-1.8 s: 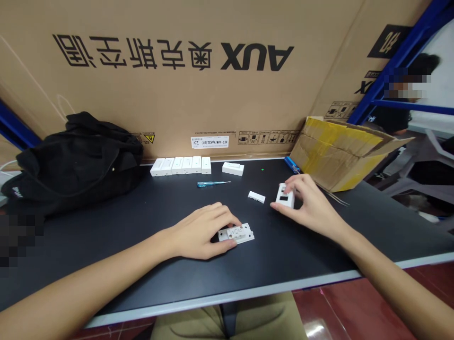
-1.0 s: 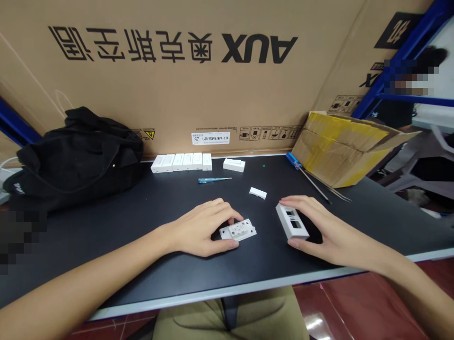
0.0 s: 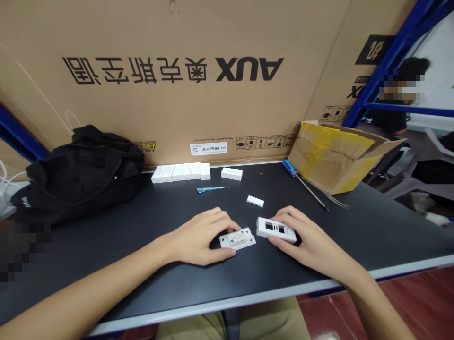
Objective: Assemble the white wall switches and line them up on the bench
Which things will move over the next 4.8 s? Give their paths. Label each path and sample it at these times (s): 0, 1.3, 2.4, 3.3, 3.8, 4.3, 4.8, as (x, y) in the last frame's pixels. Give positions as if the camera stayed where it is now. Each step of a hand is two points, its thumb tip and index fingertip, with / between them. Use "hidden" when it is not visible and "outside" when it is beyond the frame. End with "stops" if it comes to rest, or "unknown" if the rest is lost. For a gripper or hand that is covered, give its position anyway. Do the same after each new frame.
white switch cover housing: (276, 230) (251, 237) (271, 216) (245, 239) (245, 237) (244, 225) (232, 207)
left hand: (235, 255)/(240, 234) (233, 253)/(231, 226) (229, 226)/(212, 229) (232, 252)/(238, 220) (231, 252)/(236, 226) (230, 237)/(233, 216) (225, 218)/(224, 204)
right hand: (272, 237)/(270, 230) (249, 246)/(240, 231) (263, 222)/(265, 211) (242, 253)/(237, 232) (250, 246)/(241, 227) (259, 221)/(252, 212) (255, 199)/(255, 193)

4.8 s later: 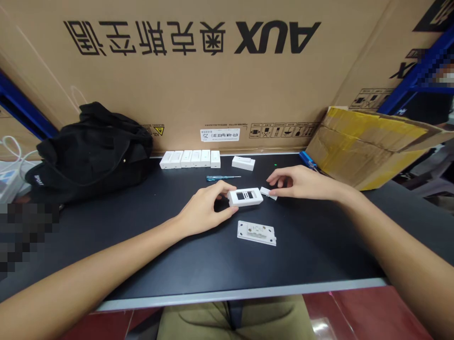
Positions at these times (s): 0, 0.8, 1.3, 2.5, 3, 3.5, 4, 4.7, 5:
white switch cover housing: (245, 196) (246, 203) (247, 204) (237, 198) (246, 205) stops
small white rocker button: (269, 193) (268, 194) (248, 197) (253, 183) (246, 192) (247, 196) (248, 200) stops
left hand: (237, 208)/(237, 193) (237, 212)/(239, 199) (239, 214)/(242, 198) (229, 200)/(238, 197) (239, 210)/(231, 201) (240, 211)/(237, 199) (241, 212)/(242, 203) (240, 211)/(248, 201) (241, 213)/(247, 203)
right hand: (270, 190)/(269, 184) (270, 198)/(263, 193) (257, 201)/(250, 202) (258, 187)/(255, 186) (251, 196)/(247, 194) (255, 200)/(250, 200) (258, 200)/(253, 207) (263, 209)/(252, 211) (270, 170)/(266, 166)

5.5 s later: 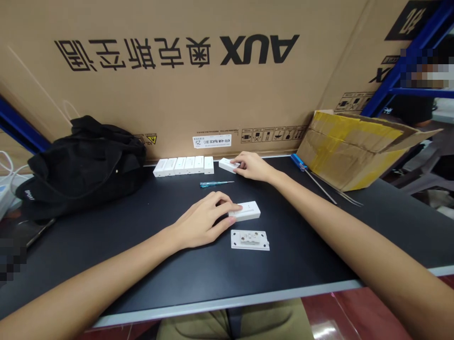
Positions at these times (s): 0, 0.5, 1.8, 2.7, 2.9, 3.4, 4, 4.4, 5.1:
white switch cover housing: (244, 211) (245, 212) (246, 214) (243, 195) (243, 199) (240, 192) (238, 185) stops
small white rocker button: (245, 207) (245, 208) (247, 210) (243, 195) (243, 200) (239, 189) (238, 183) stops
assembled white wall switch: (228, 165) (216, 165) stops
small teal screwdriver: (216, 183) (216, 183) (266, 187) stops
left hand: (233, 218)/(241, 209) (233, 220)/(243, 210) (253, 206)/(256, 193) (240, 203)/(238, 191) (244, 207)/(243, 196) (246, 193)/(242, 186) (244, 189)/(234, 183) (243, 190)/(233, 181) (241, 192)/(230, 182)
right hand: (233, 169)/(230, 164) (224, 166)/(223, 160) (283, 177)/(274, 173) (253, 181)/(257, 180) (252, 185)/(256, 184) (253, 186)/(257, 185) (245, 186)/(251, 183) (248, 186)/(251, 184) (245, 192)/(252, 181)

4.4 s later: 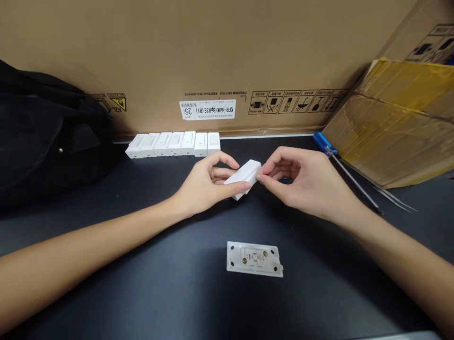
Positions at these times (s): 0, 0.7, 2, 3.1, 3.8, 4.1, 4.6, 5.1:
white switch base plate: (255, 259) (255, 259) (255, 259) (255, 259) (251, 253) (244, 250) (263, 265) (269, 242)
white switch cover housing: (243, 178) (245, 183) (247, 199) (323, 224) (309, 241) (312, 237) (309, 236) (303, 248)
small white rocker button: (242, 174) (244, 178) (247, 193) (323, 224) (315, 235) (317, 232) (313, 230) (308, 243)
tiny green indicator lens: (257, 176) hidden hidden (346, 227) hidden hidden hidden hidden
left hand: (250, 187)/(234, 171) (247, 190)/(231, 172) (248, 210)/(238, 181) (253, 255)/(242, 208) (235, 277)/(243, 255) (245, 279)/(242, 251) (245, 272)/(270, 248) (267, 276)/(266, 233)
right hand: (257, 179)/(263, 177) (253, 191)/(265, 173) (260, 206)/(249, 194) (320, 249)/(316, 217) (307, 261)/(305, 248) (310, 249)/(307, 225) (307, 247)/(300, 222) (309, 265)/(301, 236)

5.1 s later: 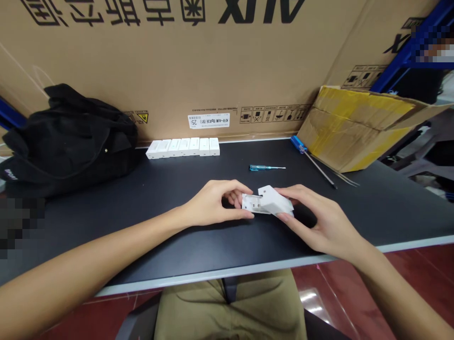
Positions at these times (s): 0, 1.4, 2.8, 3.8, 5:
white switch cover housing: (276, 201) (260, 200) (262, 199) (231, 149) (222, 144)
small white rocker button: (279, 197) (260, 200) (262, 198) (232, 146) (223, 141)
left hand: (254, 219)/(254, 197) (247, 202)/(252, 184) (247, 202)/(254, 188) (177, 157)/(168, 142) (183, 155)/(180, 141)
right hand: (280, 212)/(274, 193) (270, 198)/(275, 209) (263, 203)/(274, 208) (226, 159)/(234, 151) (217, 150)/(225, 139)

